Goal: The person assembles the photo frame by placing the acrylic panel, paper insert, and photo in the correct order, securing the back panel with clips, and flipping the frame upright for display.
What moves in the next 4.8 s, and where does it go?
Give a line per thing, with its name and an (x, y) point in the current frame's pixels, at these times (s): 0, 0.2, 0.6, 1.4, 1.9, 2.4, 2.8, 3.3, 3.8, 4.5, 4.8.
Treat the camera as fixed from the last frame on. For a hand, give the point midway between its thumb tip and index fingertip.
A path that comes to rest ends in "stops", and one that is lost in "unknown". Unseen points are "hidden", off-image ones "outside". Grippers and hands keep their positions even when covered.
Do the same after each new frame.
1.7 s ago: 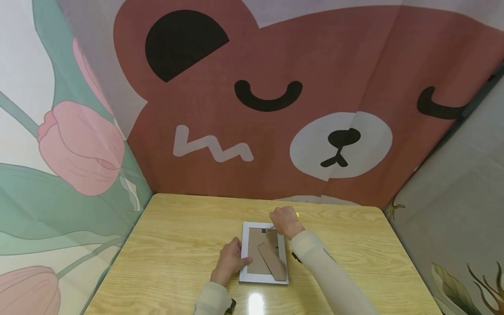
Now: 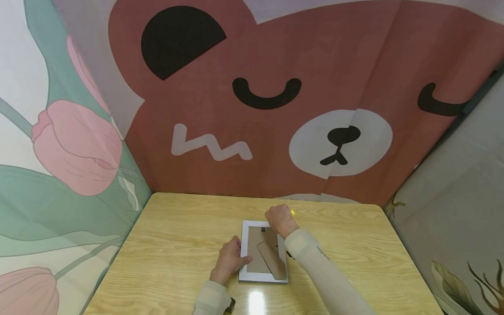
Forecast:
yellow-handled screwdriver: (282, 219) (283, 218) (282, 219) (283, 218) (283, 220) (268, 231) stops
right hand: (280, 222) (280, 223) (280, 223) (280, 223) (277, 225) (265, 240) stops

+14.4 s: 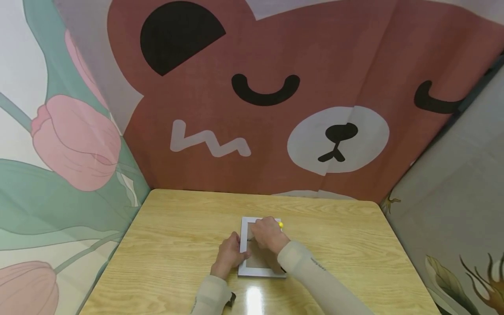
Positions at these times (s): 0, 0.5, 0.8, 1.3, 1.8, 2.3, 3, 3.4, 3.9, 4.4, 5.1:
yellow-handled screwdriver: (265, 232) (266, 230) (266, 231) (266, 232) (264, 232) (266, 233) (298, 231) (312, 238) (317, 240) stops
right hand: (263, 238) (264, 238) (263, 237) (263, 238) (259, 236) (262, 238) (297, 234) (312, 240) (316, 238) (283, 247) (279, 249)

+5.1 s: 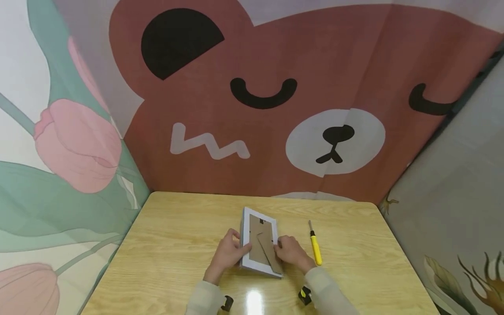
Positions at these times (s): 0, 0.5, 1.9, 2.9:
white photo frame: (261, 242) (257, 238) (260, 244) (258, 252)
left hand: (248, 243) (257, 239) (244, 251) (240, 254)
right hand: (278, 250) (260, 212) (279, 226) (277, 241)

